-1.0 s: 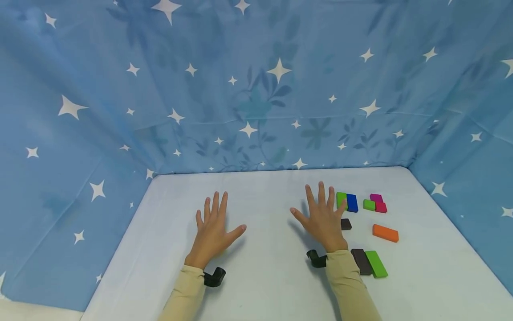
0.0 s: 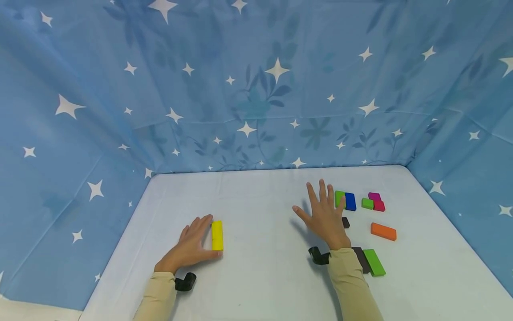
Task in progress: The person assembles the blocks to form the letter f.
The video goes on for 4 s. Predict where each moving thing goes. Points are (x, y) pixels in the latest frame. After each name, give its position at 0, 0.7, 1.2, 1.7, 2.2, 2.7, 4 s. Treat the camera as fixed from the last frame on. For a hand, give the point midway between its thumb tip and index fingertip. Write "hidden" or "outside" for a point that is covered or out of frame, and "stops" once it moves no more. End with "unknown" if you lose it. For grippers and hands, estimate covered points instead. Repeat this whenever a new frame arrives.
long yellow block: (217, 235) (218, 237) (220, 234) (233, 229) (254, 229) (269, 235) (273, 241)
left hand: (219, 235) (219, 240) (222, 236) (236, 231) (257, 232) (272, 237) (276, 244)

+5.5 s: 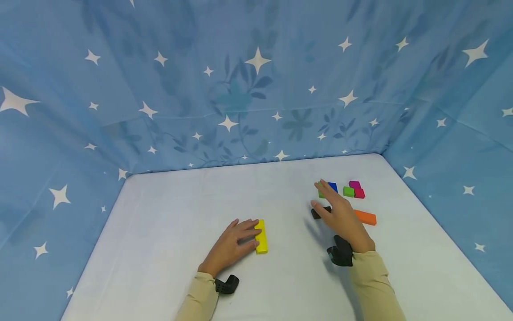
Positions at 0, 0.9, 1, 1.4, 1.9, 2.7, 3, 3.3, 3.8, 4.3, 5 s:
green rectangular block: (358, 248) (358, 248) (358, 248) (358, 248) (358, 248) (358, 247) (340, 243) (326, 242) (306, 248) (284, 260) (265, 270)
right hand: (318, 194) (362, 245) (363, 249) (361, 251) (360, 254) (361, 255) (344, 249) (330, 249) (311, 256) (290, 267) (270, 279)

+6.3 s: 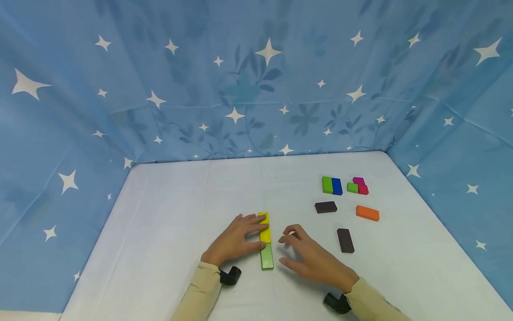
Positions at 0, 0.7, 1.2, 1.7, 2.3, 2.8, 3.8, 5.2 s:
dark brown block: (345, 241) (345, 241) (345, 241) (343, 239) (330, 221) (315, 209) (285, 192) (261, 203)
right hand: (284, 255) (338, 236) (348, 244) (348, 243) (337, 224) (321, 212) (287, 195) (264, 205)

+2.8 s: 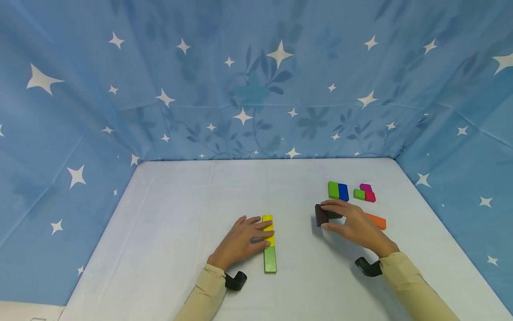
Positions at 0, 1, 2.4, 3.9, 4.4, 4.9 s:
dark brown block: (321, 216) (291, 196) (266, 206) stops
right hand: (326, 218) (293, 199) (269, 207) (288, 204) (312, 205) (337, 212)

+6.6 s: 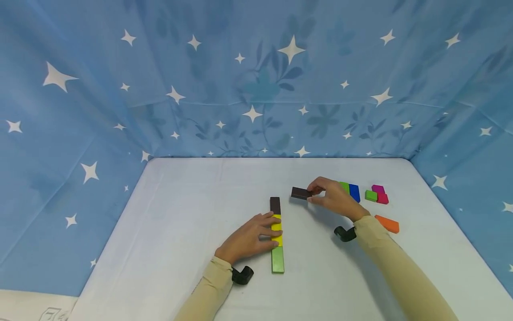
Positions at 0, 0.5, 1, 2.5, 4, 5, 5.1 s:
dark brown block: (301, 193) (280, 193) (263, 195) (261, 200) stops
right hand: (312, 197) (290, 196) (271, 196) (267, 203) (327, 193) (387, 215) (389, 219)

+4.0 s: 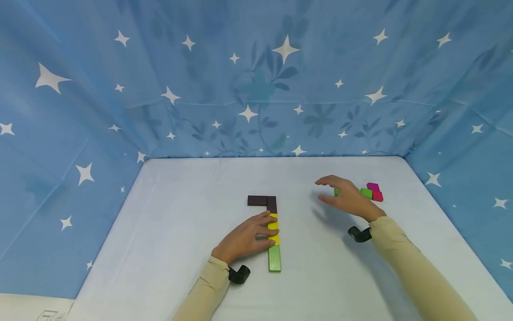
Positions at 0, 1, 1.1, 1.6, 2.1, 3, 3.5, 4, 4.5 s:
orange block: (381, 221) (381, 221) (381, 221) (382, 220) (377, 217) (338, 195) (320, 191) (304, 196) (290, 202)
right hand: (322, 191) (382, 212) (384, 216) (387, 223) (383, 221) (343, 198) (325, 194) (308, 199) (293, 205)

